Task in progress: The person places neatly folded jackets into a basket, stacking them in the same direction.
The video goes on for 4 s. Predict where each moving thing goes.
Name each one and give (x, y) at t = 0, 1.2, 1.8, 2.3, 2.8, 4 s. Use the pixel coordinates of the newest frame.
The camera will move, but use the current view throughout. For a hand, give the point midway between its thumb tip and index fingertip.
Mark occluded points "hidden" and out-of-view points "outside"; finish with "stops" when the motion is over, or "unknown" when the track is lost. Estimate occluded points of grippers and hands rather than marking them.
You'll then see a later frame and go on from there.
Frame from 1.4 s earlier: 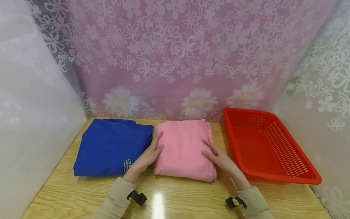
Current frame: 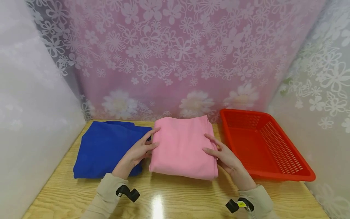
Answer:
folded pink jacket: (183, 147) (239, 128) (273, 135) (264, 147) (265, 148) (259, 147)
left hand: (163, 135) (211, 118) (244, 128) (246, 137) (247, 139) (255, 158)
right hand: (208, 141) (268, 124) (302, 131) (282, 141) (281, 141) (263, 156)

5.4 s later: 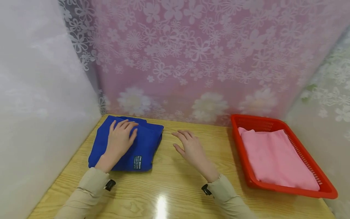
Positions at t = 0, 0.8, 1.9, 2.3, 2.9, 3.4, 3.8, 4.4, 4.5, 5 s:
folded blue jacket: (126, 144) (126, 145) (145, 148) (155, 150) (169, 152) (179, 154) (180, 154) (180, 154) (180, 155) hidden
left hand: (142, 127) (111, 137) (130, 141) (141, 142) (154, 144) (164, 146) (164, 146) (156, 145) (157, 147) unknown
right hand: (177, 139) (149, 150) (169, 156) (180, 158) (194, 159) (205, 161) (209, 158) (212, 154) (211, 154) unknown

